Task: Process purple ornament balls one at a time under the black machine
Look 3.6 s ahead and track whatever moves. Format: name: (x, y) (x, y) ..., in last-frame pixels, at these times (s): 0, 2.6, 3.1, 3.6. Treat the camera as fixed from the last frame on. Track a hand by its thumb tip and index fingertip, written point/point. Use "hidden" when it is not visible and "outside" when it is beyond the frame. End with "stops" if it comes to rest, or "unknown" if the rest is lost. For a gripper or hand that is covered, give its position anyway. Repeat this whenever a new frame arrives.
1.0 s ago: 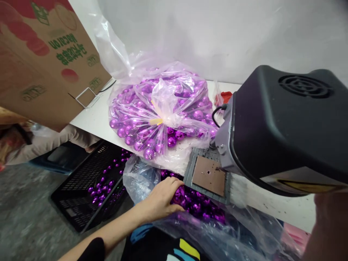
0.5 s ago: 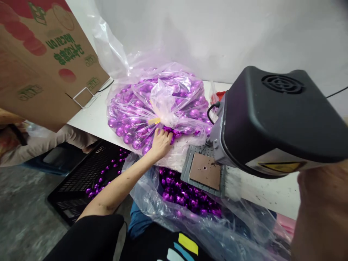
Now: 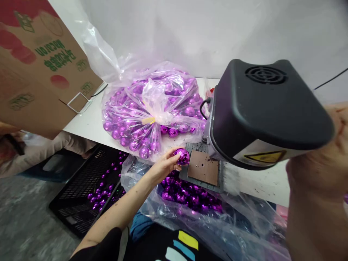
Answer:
shiny purple ornament ball: hidden (206, 165) (174, 182) hidden
left hand: (182, 156)/(185, 149) (212, 172)/(211, 159) (177, 192)/(184, 171) (178, 136)/(177, 129)

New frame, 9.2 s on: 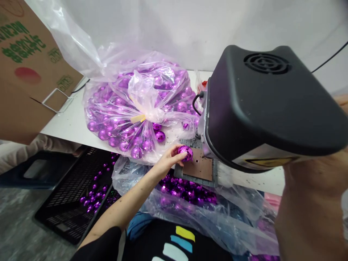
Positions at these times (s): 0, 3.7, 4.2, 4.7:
shiny purple ornament ball: hidden (156, 130) (182, 155) (194, 158)
left hand: (188, 153)/(187, 148) (160, 142)/(165, 134) (184, 153)/(185, 147) (200, 163)/(196, 151)

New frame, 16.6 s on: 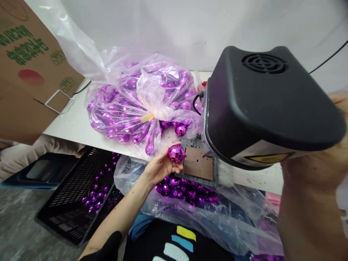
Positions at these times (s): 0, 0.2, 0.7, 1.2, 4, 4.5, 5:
shiny purple ornament ball: (176, 154) (185, 160) (195, 158) (200, 161) hidden hidden hidden
shiny purple ornament ball: hidden hidden hidden hidden (201, 160) (176, 179) hidden
left hand: (171, 147)/(181, 144) (188, 163)/(187, 153) (200, 165)/(198, 153) (205, 167)/(205, 154) (209, 166)/(205, 154) (184, 186)/(182, 170) (183, 134)/(179, 131)

